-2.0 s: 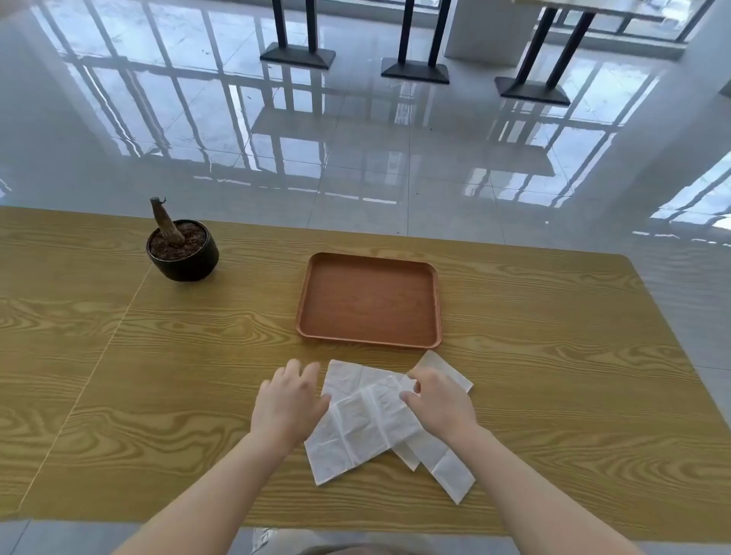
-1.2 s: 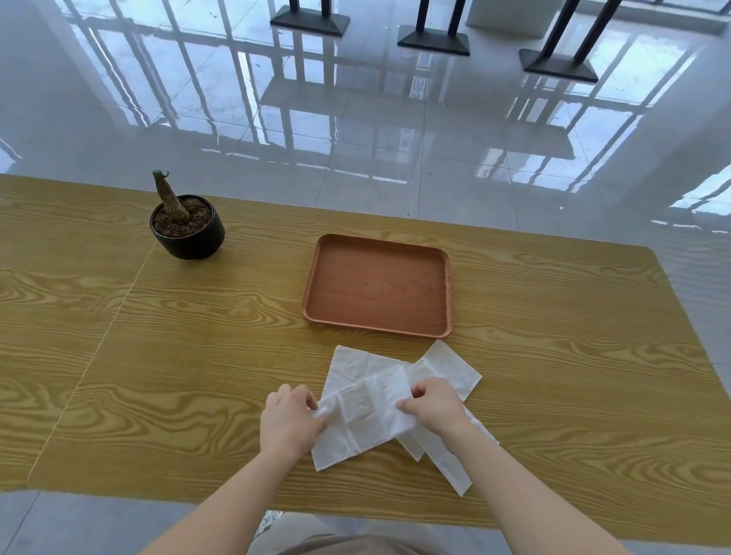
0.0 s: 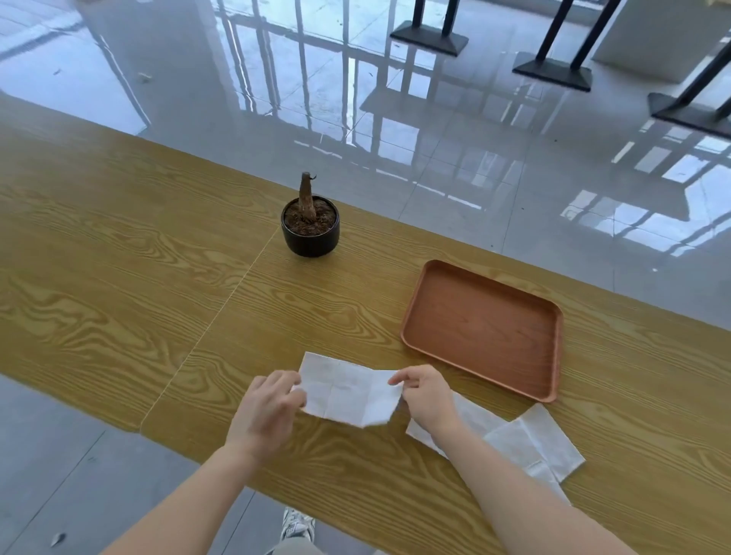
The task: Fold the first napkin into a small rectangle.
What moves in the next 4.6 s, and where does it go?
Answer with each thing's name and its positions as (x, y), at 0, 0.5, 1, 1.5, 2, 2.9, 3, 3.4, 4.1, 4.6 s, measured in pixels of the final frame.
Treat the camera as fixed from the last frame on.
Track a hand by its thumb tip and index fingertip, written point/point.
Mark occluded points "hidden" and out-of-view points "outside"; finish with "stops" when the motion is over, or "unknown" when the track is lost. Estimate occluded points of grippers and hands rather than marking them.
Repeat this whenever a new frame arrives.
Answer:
white paper napkin: (348, 390) (352, 397) (349, 406) (341, 413) (334, 415) (338, 412) (338, 413) (338, 414) (339, 413) (347, 429)
left hand: (278, 413)/(292, 411) (331, 434)/(339, 403) (387, 478)/(369, 416) (341, 453)/(349, 455) (321, 426)/(317, 410) (315, 437)/(316, 423) (311, 408)/(306, 389) (319, 394)/(307, 377) (317, 390)/(318, 384) (316, 436)/(320, 440)
right hand: (413, 394)/(390, 386) (404, 398)/(403, 370) (396, 423)/(390, 405) (377, 430)/(374, 421) (363, 410)/(364, 408) (374, 403)/(372, 400) (371, 381)/(369, 369) (357, 369)/(357, 367) (360, 374)/(350, 370) (371, 412)/(369, 416)

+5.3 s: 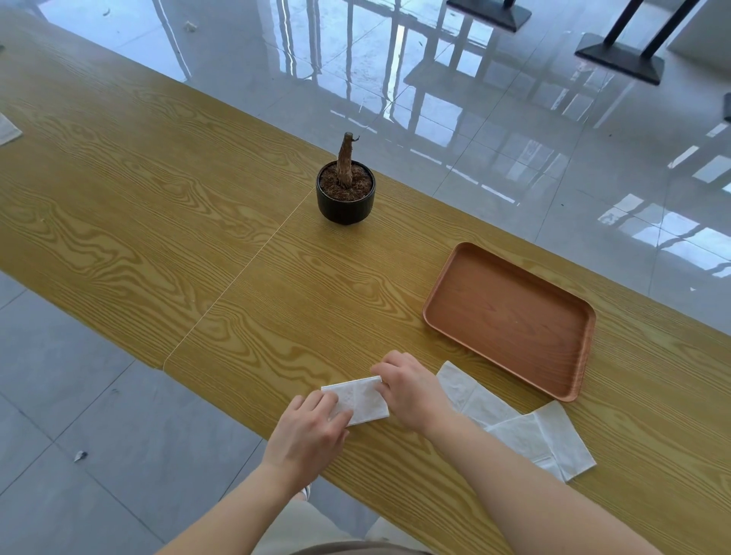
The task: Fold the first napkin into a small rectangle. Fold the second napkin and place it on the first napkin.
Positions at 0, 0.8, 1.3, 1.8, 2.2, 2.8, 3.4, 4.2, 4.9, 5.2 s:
white paper napkin: (356, 402) (370, 371) (369, 363) (375, 344) (376, 315) (379, 302) stops
white paper napkin: (531, 454) (531, 454) (531, 454) (531, 454) (531, 454) (531, 454) (531, 454) (531, 454) (538, 488) (538, 480)
left hand: (337, 429)/(337, 423) (365, 391)/(348, 379) (362, 384)/(355, 373) (344, 383)/(349, 380) (339, 357)/(351, 352) (339, 339)/(353, 335) (359, 341)/(367, 336) (481, 446)/(490, 429) (504, 444)/(497, 416) (500, 436)/(502, 423)
right hand: (376, 382)/(374, 374) (394, 396)/(393, 390) (390, 383)/(386, 395) (389, 366)/(388, 372) (391, 339)/(393, 333) (390, 326)/(393, 324) (412, 333)/(412, 332) (528, 534)/(541, 517) outside (555, 546)/(554, 543)

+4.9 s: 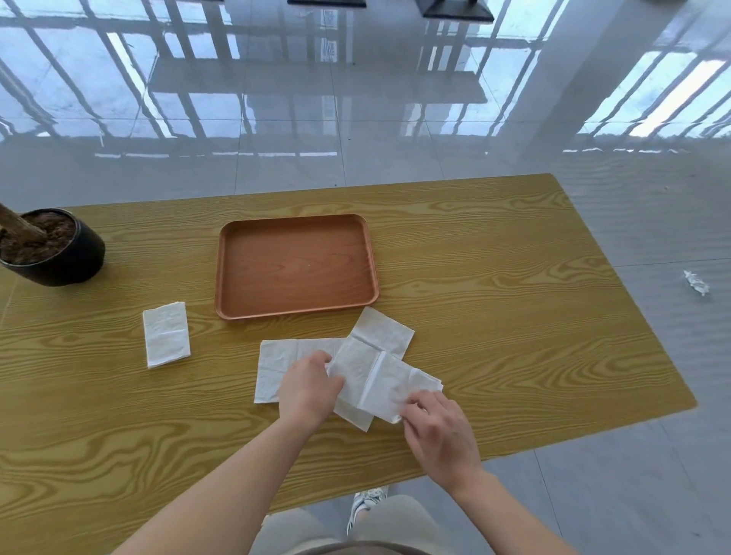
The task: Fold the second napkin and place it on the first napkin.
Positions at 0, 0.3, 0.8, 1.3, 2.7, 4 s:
white paper napkin: (384, 383) (376, 379) (231, 403) (208, 418) (180, 436) (193, 430)
left hand: (339, 372)/(327, 353) (328, 370)/(327, 357) (177, 424)/(171, 418) (135, 456)/(124, 443) (173, 461)/(171, 452) (172, 480)/(175, 492)
right hand: (414, 428)/(409, 426) (406, 417)/(401, 417) (275, 414)/(273, 420) (269, 404)/(268, 398) (214, 419)/(210, 410) (218, 421)/(217, 420)

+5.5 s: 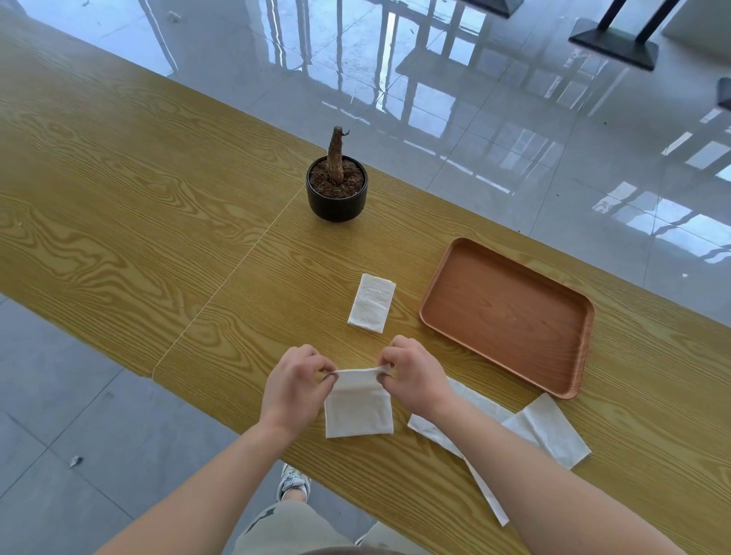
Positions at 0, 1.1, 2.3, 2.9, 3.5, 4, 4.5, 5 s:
white paper napkin: (359, 402) (358, 416) (359, 415) (380, 357) (379, 328) (377, 301) stops
left hand: (334, 378)/(334, 377) (360, 445)/(347, 396) (337, 420)/(327, 401) (383, 379)/(384, 386) (369, 344)/(368, 345) (362, 308)/(362, 308) (360, 304)/(359, 302) (358, 309)/(354, 300)
right hand: (378, 373)/(379, 372) (370, 431)/(368, 392) (388, 399)/(383, 399) (398, 373)/(400, 374) (390, 349)/(392, 356) (384, 319)/(386, 324) (384, 316)/(385, 320) (388, 313)/(387, 317)

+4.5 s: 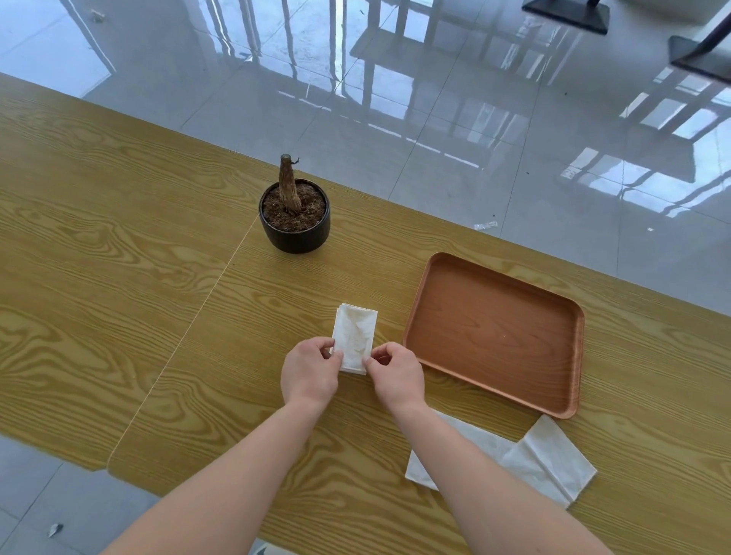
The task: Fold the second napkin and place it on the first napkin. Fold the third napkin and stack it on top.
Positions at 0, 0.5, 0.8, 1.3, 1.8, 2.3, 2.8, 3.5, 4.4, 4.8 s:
white paper napkin: (545, 463) (545, 463) (545, 463) (545, 463) (545, 463) (533, 485) (551, 487) (434, 454) (376, 468) (361, 463)
left hand: (338, 348)/(337, 344) (336, 352)/(332, 340) (333, 357)/(324, 339) (396, 423)/(399, 403) (419, 487)/(430, 466) (415, 484)/(433, 463) (423, 480)/(437, 454) (396, 462)/(395, 451) outside/(408, 519) (379, 509)/(384, 534)
right hand: (366, 355)/(368, 360) (370, 352)/(370, 355) (377, 358)/(376, 357) (492, 439)/(488, 438) outside/(507, 539) (511, 548)/outside (534, 534)/(537, 543) (506, 488)/(493, 479) (424, 505)/(424, 503) (427, 486)/(426, 462)

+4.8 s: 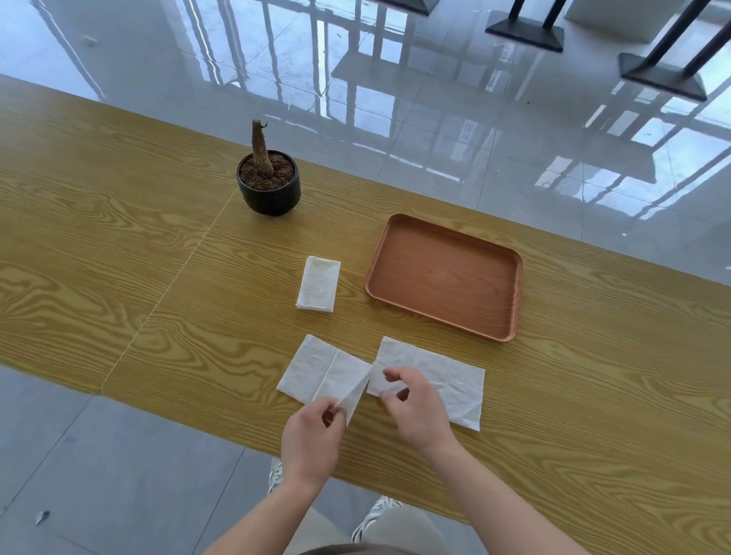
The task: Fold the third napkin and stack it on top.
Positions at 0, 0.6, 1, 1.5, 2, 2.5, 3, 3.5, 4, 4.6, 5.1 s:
white paper napkin: (327, 379) (324, 379) (324, 368) (325, 376) (326, 377) (327, 378) (329, 377) (333, 387) stops
left hand: (340, 408)/(344, 424) (315, 406)/(297, 387) (321, 397)/(303, 375) (312, 404)/(302, 381) (301, 360)/(285, 339) (302, 360)/(289, 336) (297, 359)/(296, 360) (299, 409)/(304, 401) (322, 420)/(325, 383) (336, 447)/(323, 389) (332, 448)/(318, 389)
right hand: (382, 391)/(383, 374) (356, 378)/(352, 369) (356, 378)/(354, 374) (353, 388)/(350, 379) (342, 340)/(343, 326) (339, 341)/(339, 340) (347, 342)/(338, 338) (364, 374)/(355, 376) (359, 390)/(353, 383) (335, 432)/(338, 373) (337, 410)/(342, 365)

